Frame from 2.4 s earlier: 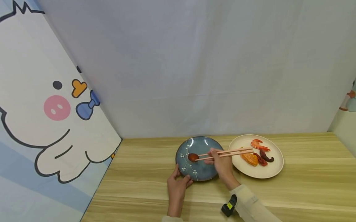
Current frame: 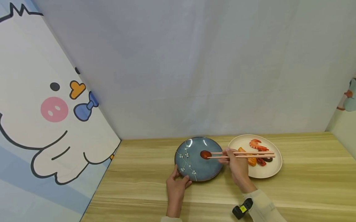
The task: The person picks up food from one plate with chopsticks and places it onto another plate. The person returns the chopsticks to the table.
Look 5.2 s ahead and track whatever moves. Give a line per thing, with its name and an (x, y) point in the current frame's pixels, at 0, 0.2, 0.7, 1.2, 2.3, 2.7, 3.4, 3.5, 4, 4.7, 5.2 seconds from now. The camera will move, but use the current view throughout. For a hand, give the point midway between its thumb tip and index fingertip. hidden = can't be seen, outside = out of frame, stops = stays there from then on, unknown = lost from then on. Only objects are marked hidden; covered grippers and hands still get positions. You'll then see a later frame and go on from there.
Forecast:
round brown mushroom: (205, 155) (207, 155) (210, 154) (214, 154) (222, 153) (225, 152) (231, 150) (232, 150) (235, 151) stops
pair of pink chopsticks: (241, 155) (243, 155) (247, 156) (251, 156) (261, 158) (264, 157) (271, 157) (272, 157) (276, 159) stops
right hand: (220, 147) (221, 146) (224, 147) (228, 147) (237, 146) (241, 146) (246, 145) (247, 145) (251, 146) stops

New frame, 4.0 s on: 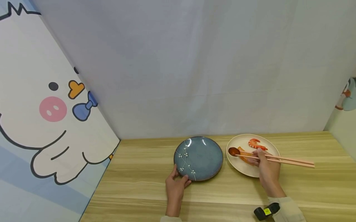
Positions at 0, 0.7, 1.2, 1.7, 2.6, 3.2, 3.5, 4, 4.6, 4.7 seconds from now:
pair of pink chopsticks: (275, 159) (274, 160) (274, 160) (273, 161) (270, 154) (269, 156) stops
right hand: (250, 146) (249, 147) (248, 147) (247, 148) (245, 144) (242, 148) (240, 150) (241, 151) (243, 149) (243, 148)

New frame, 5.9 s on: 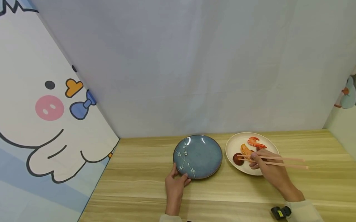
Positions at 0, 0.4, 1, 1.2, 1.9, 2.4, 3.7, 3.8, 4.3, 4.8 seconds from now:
pair of pink chopsticks: (271, 160) (270, 161) (265, 166) (263, 167) (257, 171) (254, 175) (246, 181) (245, 181) (243, 184) (241, 187)
right hand: (244, 152) (242, 153) (238, 158) (237, 158) (231, 165) (228, 167) (225, 173) (225, 175) unknown

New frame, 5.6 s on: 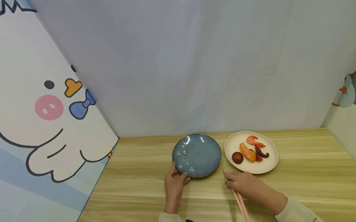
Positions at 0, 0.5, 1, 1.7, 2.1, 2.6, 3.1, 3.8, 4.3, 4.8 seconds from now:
right hand: (223, 182) (224, 184) (226, 189) (225, 190) (224, 191) (225, 189) (227, 186) stops

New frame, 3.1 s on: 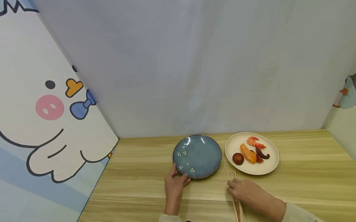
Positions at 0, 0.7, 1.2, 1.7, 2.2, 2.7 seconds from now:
right hand: (228, 187) (227, 187) (228, 188) (229, 189) (230, 187) (239, 174)

